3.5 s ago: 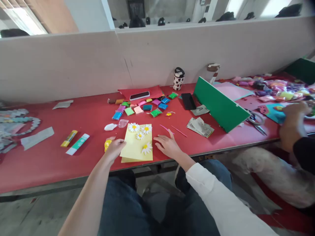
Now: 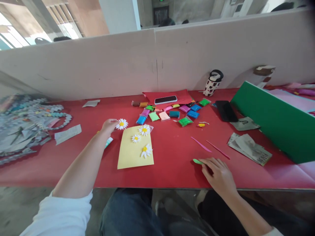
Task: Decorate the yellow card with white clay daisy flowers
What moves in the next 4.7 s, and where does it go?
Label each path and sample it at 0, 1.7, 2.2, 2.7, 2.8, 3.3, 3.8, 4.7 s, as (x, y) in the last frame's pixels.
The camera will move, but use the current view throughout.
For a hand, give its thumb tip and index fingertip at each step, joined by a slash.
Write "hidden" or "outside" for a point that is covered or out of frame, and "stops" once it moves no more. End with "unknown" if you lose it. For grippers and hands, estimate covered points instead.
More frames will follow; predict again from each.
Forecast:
piece of green clay: (197, 161) hidden hidden hidden hidden hidden (195, 173) (168, 146)

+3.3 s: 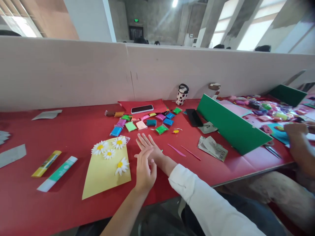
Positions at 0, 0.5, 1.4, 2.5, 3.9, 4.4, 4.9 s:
piece of green clay: hidden (174, 185) (146, 160) hidden (157, 157) (157, 156) (157, 159)
small clear plastic wrapper: (127, 140) (127, 140) (127, 140) (129, 143) (143, 133) stops
left hand: (152, 159)/(153, 149) (152, 157)/(147, 145) (146, 156)/(147, 152) (150, 171)/(156, 162) (155, 165)/(153, 149) (154, 159)/(154, 150) (158, 160)/(158, 158)
right hand: (137, 154)/(137, 140) (182, 192)/(175, 172) (155, 158)/(148, 158) (128, 143)/(129, 141) (158, 156)/(157, 152) (158, 156)/(155, 157) (157, 160)/(158, 166)

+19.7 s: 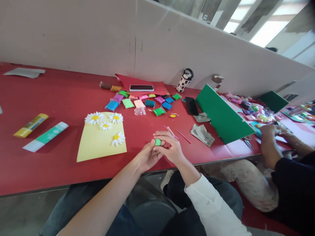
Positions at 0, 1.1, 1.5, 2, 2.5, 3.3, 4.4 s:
left hand: (155, 138)/(160, 140) (154, 142)/(166, 144) (160, 141)/(165, 142) (163, 143)/(167, 147) (163, 143)/(168, 146) (157, 142)/(169, 145) (159, 142)/(170, 146)
right hand: (153, 146)/(153, 140) (152, 151)/(152, 146) (157, 145)/(155, 141) (158, 145)/(156, 143) (158, 146)/(155, 144) (155, 151)/(154, 141) (156, 149)/(155, 140)

